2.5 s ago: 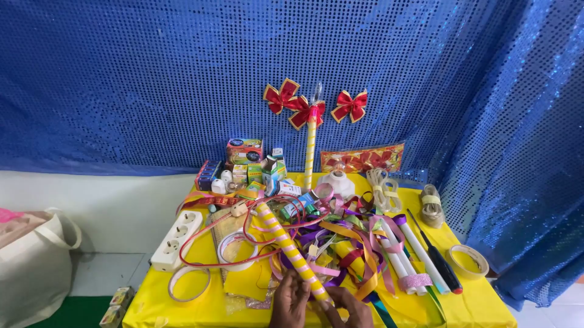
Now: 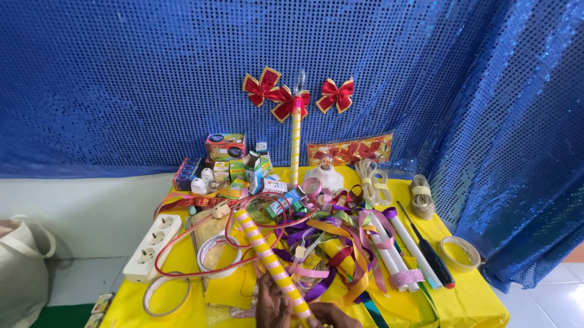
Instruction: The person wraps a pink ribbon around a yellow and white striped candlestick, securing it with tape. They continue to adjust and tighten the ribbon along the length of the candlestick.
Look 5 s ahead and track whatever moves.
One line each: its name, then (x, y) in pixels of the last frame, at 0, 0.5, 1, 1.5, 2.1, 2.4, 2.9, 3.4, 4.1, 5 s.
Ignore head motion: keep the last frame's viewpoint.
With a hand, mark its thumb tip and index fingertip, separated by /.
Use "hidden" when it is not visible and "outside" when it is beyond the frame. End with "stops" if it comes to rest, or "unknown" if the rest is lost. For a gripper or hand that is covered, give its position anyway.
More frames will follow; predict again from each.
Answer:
yellow striped candlestick: (273, 264) (269, 262) (273, 258) (274, 262) (266, 262) (265, 261) (270, 261) (272, 262) (261, 262) (260, 261)
left hand: (287, 297)/(277, 268) (296, 295)/(272, 267) (304, 298)/(275, 266) (297, 300)/(277, 267) (290, 296)/(275, 263) (290, 295)/(273, 260) (294, 297)/(278, 263) (292, 296)/(282, 262) (280, 292)/(260, 264) (278, 288)/(264, 258)
right hand: (306, 317)/(307, 309) (320, 308)/(314, 306) (309, 320)/(311, 312) (307, 315)/(312, 317) (308, 304)/(310, 305) (319, 298)/(310, 300) (309, 304)/(312, 303) (312, 305)/(313, 306) (355, 290)/(350, 289) (343, 296)/(340, 298)

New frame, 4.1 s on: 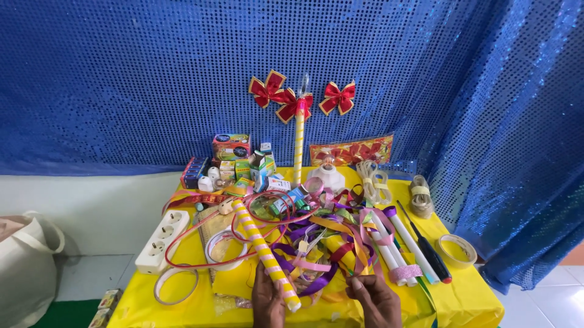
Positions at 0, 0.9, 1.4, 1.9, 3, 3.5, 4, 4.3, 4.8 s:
yellow striped candlestick: (266, 255) (264, 254) (255, 262) (255, 265) (277, 259) (279, 260) (280, 261) (284, 258) (284, 255)
pink glitter ribbon piece: (405, 272) (405, 272) (405, 272) (405, 272) (405, 272) (403, 274) (412, 268) (398, 273) (372, 284)
left hand: (283, 284)/(264, 258) (282, 278)/(268, 251) (255, 275)/(276, 266) (256, 273)/(275, 265) (303, 285)/(292, 261) (306, 286)/(296, 259) (307, 284)/(294, 264) (283, 276)/(290, 261) (288, 274)/(292, 255)
right hand: (355, 282)/(350, 281) (343, 287)/(341, 289) (340, 289)/(338, 292) (340, 289)/(338, 291) (323, 302)/(323, 302) (399, 277)/(402, 269) (398, 274)/(398, 270) (401, 254)/(406, 254) (382, 258)/(369, 265)

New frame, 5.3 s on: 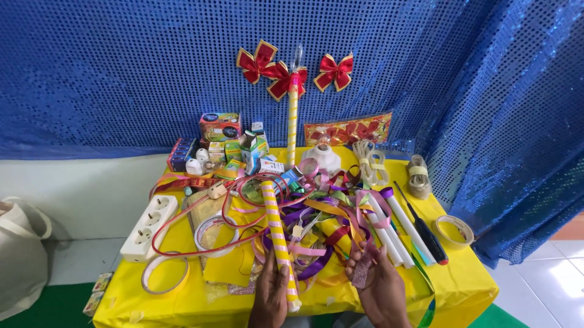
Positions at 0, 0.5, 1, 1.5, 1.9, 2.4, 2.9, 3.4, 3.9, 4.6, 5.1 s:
yellow striped candlestick: (280, 244) (280, 244) (280, 243) (278, 244) (284, 245) (284, 244) (273, 244) (267, 243) (269, 243) (277, 241) (267, 238)
pink glitter ribbon piece: (362, 271) (358, 272) (346, 270) (310, 281) (309, 276) (310, 276) (309, 281) (309, 279) (315, 266) (308, 262) (322, 280)
left hand: (283, 265)/(285, 242) (283, 265)/(279, 241) (284, 266)/(277, 242) (298, 273)/(285, 246) (307, 278)/(289, 243) (306, 278)/(291, 242) (296, 269)/(272, 242) (294, 267)/(273, 245) (294, 268)/(274, 245) (301, 268)/(281, 244) (296, 263)/(269, 242)
right hand: (385, 246)/(359, 244) (362, 255)/(349, 262) (347, 259)/(340, 268) (318, 278)/(315, 275) (311, 279)/(308, 264) (310, 287)/(312, 264) (317, 280)/(317, 266) (324, 280)/(321, 271) (333, 269)/(329, 268) (330, 266)/(326, 253) (288, 202)/(282, 200)

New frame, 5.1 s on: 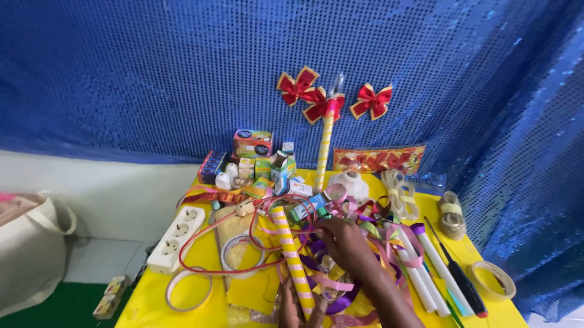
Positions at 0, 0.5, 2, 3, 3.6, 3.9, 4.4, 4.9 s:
yellow striped candlestick: (295, 266) (290, 269) (298, 273) (296, 272) (303, 268) stops
pink glitter ribbon piece: (351, 320) hidden (349, 324) outside (335, 323) (336, 320) (342, 327) (349, 327)
left hand: (324, 297)/(296, 271) (314, 294)/(289, 281) (323, 304)/(300, 273) (311, 298)/(294, 272) (324, 313)/(297, 265) (329, 311)/(305, 267) (338, 324)/(342, 307) (334, 325)/(334, 302)
right hand: (319, 230)/(312, 228) (279, 217)/(279, 223) outside/(347, 313) outside outside/(332, 327) (330, 327)/(334, 324) (335, 327)/(338, 324) (345, 321)/(342, 320)

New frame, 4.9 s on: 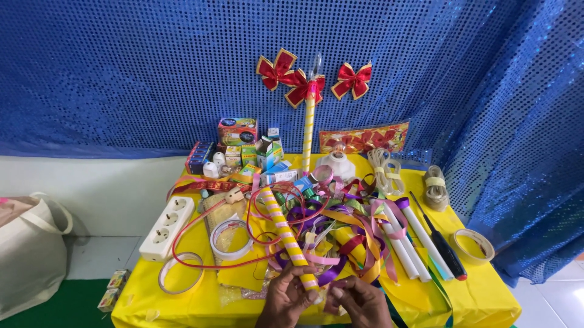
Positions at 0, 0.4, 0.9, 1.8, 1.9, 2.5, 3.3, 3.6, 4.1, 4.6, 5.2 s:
yellow striped candlestick: (291, 244) (251, 220) (237, 223) (235, 226) (235, 226) (234, 227) (232, 227) (232, 227) (241, 225) (257, 230) (259, 229)
pink glitter ribbon piece: (334, 297) (344, 268) (331, 263) (331, 263) (331, 263) (331, 263) (331, 263) (331, 263) hidden hidden hidden
pink glitter ribbon piece: (255, 294) (255, 294) (255, 294) (256, 292) (256, 293) (255, 292) (262, 285) (263, 286) (303, 265) (322, 254) (317, 273)
left hand: (318, 294)/(318, 274) (274, 266)/(270, 243) (262, 266)/(258, 242) (260, 268)/(256, 245) (260, 270)/(255, 246) (259, 270)/(255, 246) (258, 270)/(254, 245) (258, 271)/(253, 247) (270, 274)/(267, 251) (285, 277)/(282, 256) (288, 277)/(286, 256)
right hand: (332, 291)/(329, 291) (345, 264)/(340, 256) (275, 303)/(274, 301) (266, 320)/(260, 297) (265, 319)/(260, 299) (268, 317)/(260, 297) (268, 301)/(260, 289) (282, 295)/(270, 282) (332, 266)/(328, 260) (365, 257)/(365, 252) (345, 265)/(340, 266)

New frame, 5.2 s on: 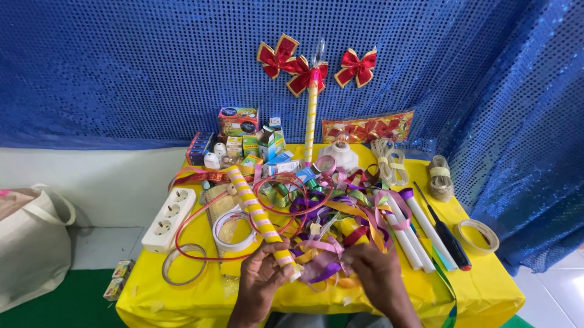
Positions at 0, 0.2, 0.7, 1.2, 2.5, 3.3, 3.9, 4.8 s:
yellow striped candlestick: (262, 221) (264, 222) (267, 225) (269, 223) (308, 241) (312, 242) (305, 239) (281, 231)
pink glitter ribbon piece: (321, 265) (334, 268) (327, 259) (353, 244) (326, 290) (327, 293) (323, 295) (314, 286)
left hand: (292, 269)/(289, 248) (293, 270)/(290, 250) (294, 272)/(291, 251) (297, 270)/(295, 249) (319, 304)/(323, 284) (325, 309)/(322, 288) (325, 303)/(313, 284) (316, 284)/(299, 274)
right hand: (349, 256)/(343, 258) (347, 257)/(343, 250) (344, 259)/(335, 253) (357, 250)/(358, 241) (332, 298)/(330, 297) (329, 304)/(325, 305) (329, 302)/(325, 299) (322, 289)/(318, 283)

